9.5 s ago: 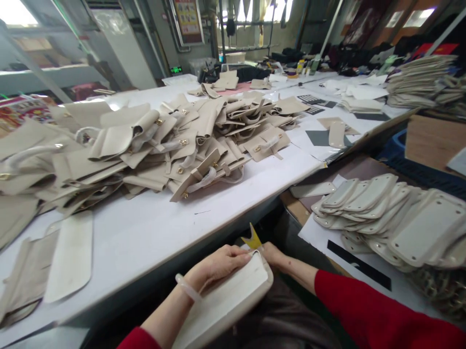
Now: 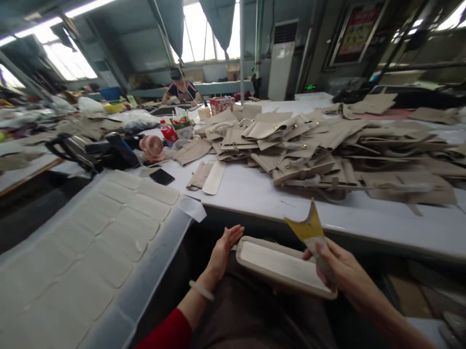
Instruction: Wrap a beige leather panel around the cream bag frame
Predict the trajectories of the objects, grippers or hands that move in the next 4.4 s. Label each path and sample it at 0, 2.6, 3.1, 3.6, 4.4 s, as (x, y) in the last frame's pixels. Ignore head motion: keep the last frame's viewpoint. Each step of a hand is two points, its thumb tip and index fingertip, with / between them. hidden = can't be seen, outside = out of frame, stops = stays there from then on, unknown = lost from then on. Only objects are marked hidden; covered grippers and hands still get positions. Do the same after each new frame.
yellow scraper tool: (313, 238) hidden (293, 197) stops
beige leather panel with studs: hidden hidden outside (292, 278) (286, 261)

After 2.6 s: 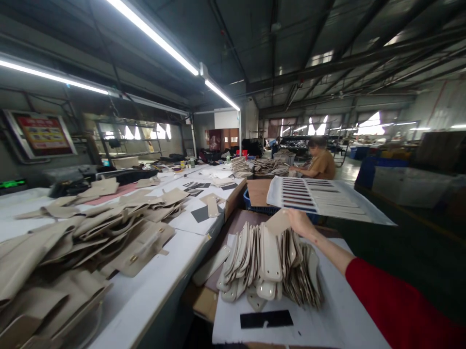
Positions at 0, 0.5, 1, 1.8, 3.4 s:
beige leather panel with studs: (277, 223) (153, 311) hidden hidden hidden
right hand: (288, 213)/(287, 220) (179, 288)/(181, 283) outside outside outside

